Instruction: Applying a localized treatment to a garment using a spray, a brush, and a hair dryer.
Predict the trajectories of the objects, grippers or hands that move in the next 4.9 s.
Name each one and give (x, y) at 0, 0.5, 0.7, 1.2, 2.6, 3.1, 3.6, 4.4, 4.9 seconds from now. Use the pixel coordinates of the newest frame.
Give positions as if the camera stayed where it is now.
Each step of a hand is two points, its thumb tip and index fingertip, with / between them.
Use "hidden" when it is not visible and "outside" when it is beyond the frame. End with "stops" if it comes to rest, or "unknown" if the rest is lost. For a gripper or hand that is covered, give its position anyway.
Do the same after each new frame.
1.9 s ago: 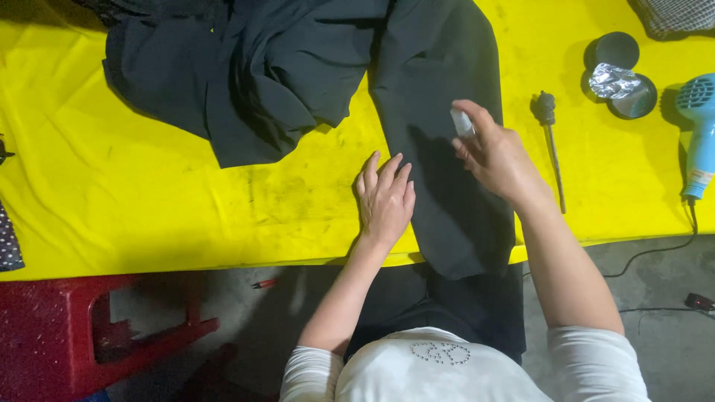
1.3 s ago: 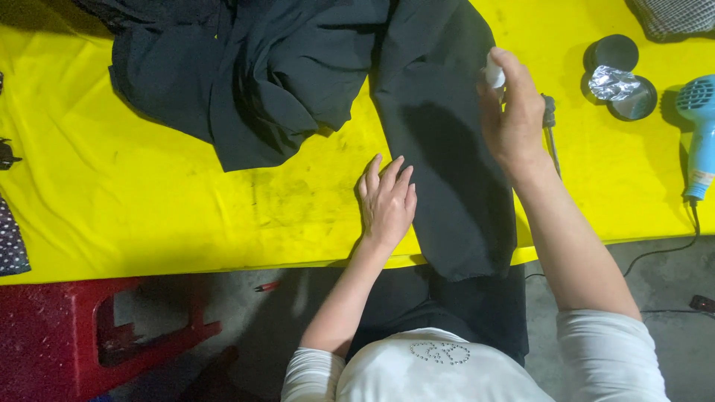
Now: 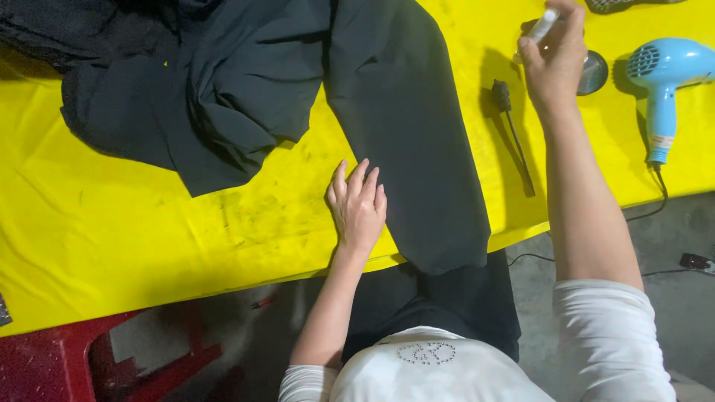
small clear spray bottle with white top: (538, 31) (506, 51) stops
light blue hair dryer: (665, 76) (665, 76) (665, 76) (666, 73) (480, 155) (452, 119) (609, 105) (643, 86) (654, 84)
right hand: (527, 40)/(548, 9) (484, 62)/(516, 22) (506, 63)/(547, 17) (647, 110)/(692, 96) (486, 205)/(480, 185) (448, 165)/(458, 144) (574, 160)/(581, 142) (614, 122)/(650, 115) (509, 139)/(525, 133)

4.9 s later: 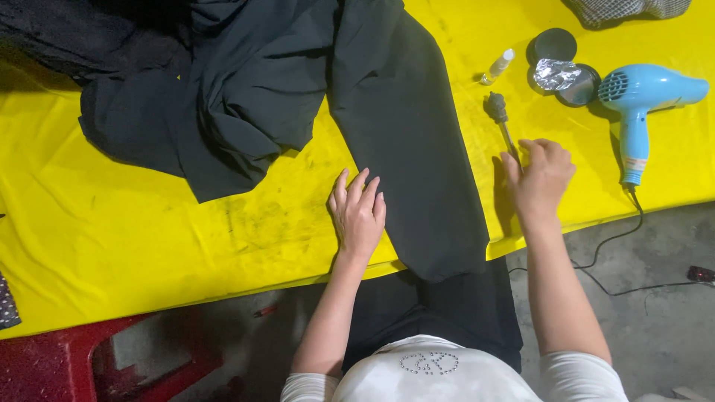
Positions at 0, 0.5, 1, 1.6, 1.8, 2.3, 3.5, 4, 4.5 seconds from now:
long-handled brush with dark head: (507, 137) (521, 135) (593, 68) (600, 64) (597, 66) (596, 62) (421, 156) (454, 139) (447, 146)
right hand: (507, 149)/(523, 143) (528, 146)/(530, 146) (606, 90)/(598, 75) (610, 88)/(606, 66) (607, 91)/(605, 71) (608, 93)/(608, 73) (448, 187)/(433, 165) (474, 170)/(458, 147) (464, 179)/(451, 153)

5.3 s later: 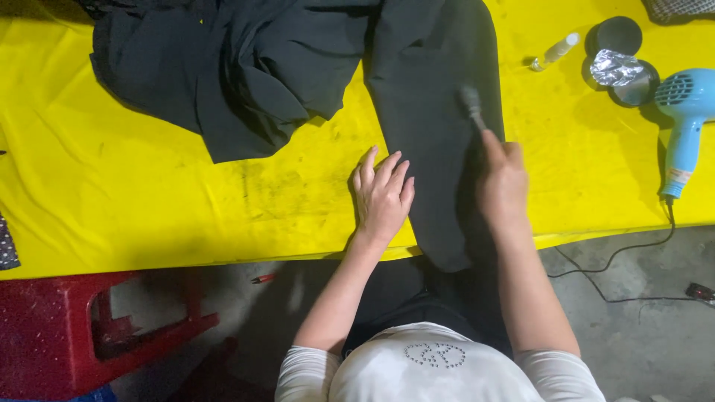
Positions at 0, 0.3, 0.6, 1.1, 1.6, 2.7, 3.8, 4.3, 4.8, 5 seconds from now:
light blue hair dryer: (689, 107) (689, 107) (689, 107) (689, 107) (689, 107) (689, 107) (702, 103) outside (584, 136) (648, 134)
long-handled brush with dark head: (483, 128) (476, 148) (464, 169) (536, 136) (580, 120) (559, 126) stops
right hand: (491, 169)/(477, 139) (488, 185)/(472, 157) (479, 196)/(461, 171) (516, 176)/(504, 151) (553, 162)/(543, 129) (575, 132)/(580, 113) (673, 138)/(702, 141) outside (574, 185)/(564, 172) (633, 183)/(617, 179)

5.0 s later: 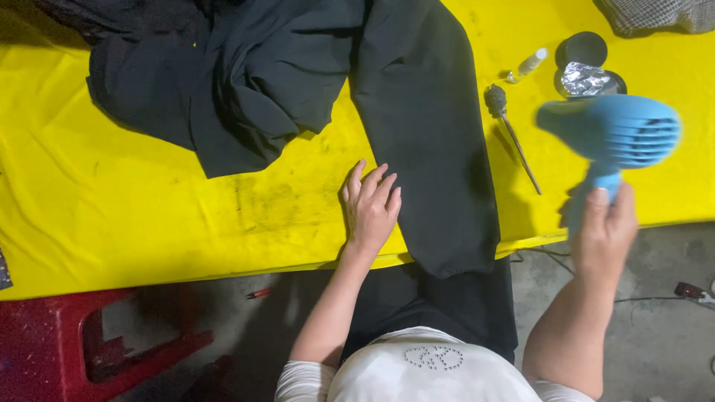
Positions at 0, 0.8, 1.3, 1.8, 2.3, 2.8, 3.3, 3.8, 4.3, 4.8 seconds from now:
light blue hair dryer: (613, 141) (634, 159) (493, 154) (495, 125) (488, 134) (547, 129) (580, 139) (489, 135) (648, 133) (481, 143)
right hand: (603, 187)/(590, 183) (632, 210)/(598, 193) (504, 193)/(487, 187) (504, 164)/(493, 165) (499, 170)/(486, 167) (545, 174)/(535, 167) (569, 185)/(558, 178) (498, 176)/(488, 171) (636, 178)/(613, 177) (491, 186)/(480, 177)

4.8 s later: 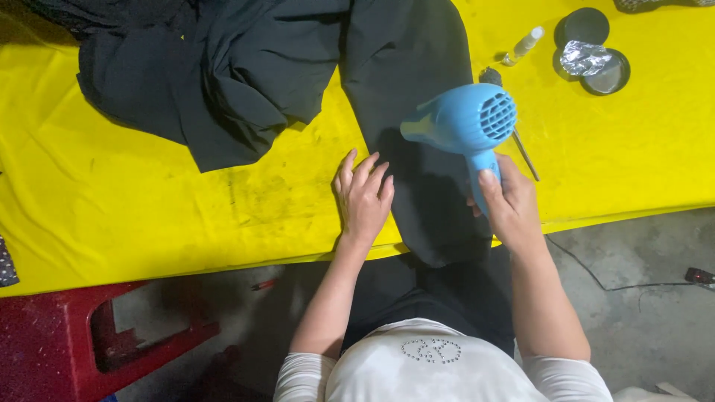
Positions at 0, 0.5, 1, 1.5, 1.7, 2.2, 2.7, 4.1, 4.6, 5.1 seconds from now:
small clear spray bottle with white top: (524, 45) (524, 45) (524, 45) (524, 45) (524, 45) (524, 45) (524, 45) (494, 140) (549, 119) (470, 132)
light blue hair dryer: (470, 128) (565, 105) (480, 129) (652, 108) (685, 111) (650, 112) stops
right hand: (481, 173)/(472, 163) (556, 152)/(536, 151) (494, 169)/(479, 167) (620, 153)/(622, 158) (651, 145)/(670, 154) (626, 143)/(675, 145) (517, 63)/(551, 38) (489, 158)/(509, 95) (533, 126)/(569, 82) (457, 149)/(469, 109)

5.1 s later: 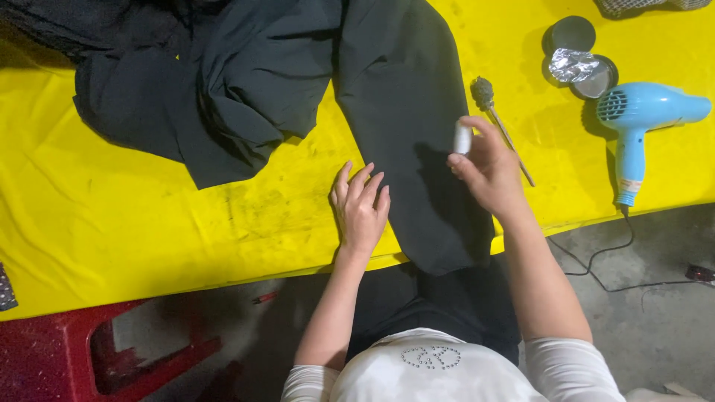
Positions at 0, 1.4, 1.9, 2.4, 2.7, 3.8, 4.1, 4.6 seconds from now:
small clear spray bottle with white top: (461, 142) (504, 122) (445, 128) (482, 137) (470, 158) (434, 130) (422, 133) (424, 137)
right hand: (450, 158)/(460, 119) (488, 134)/(519, 91) (437, 146)/(443, 105) (476, 153)/(484, 98) (479, 171)/(478, 110) (430, 148)/(429, 105) (421, 156)/(415, 112) (422, 158)/(418, 114)

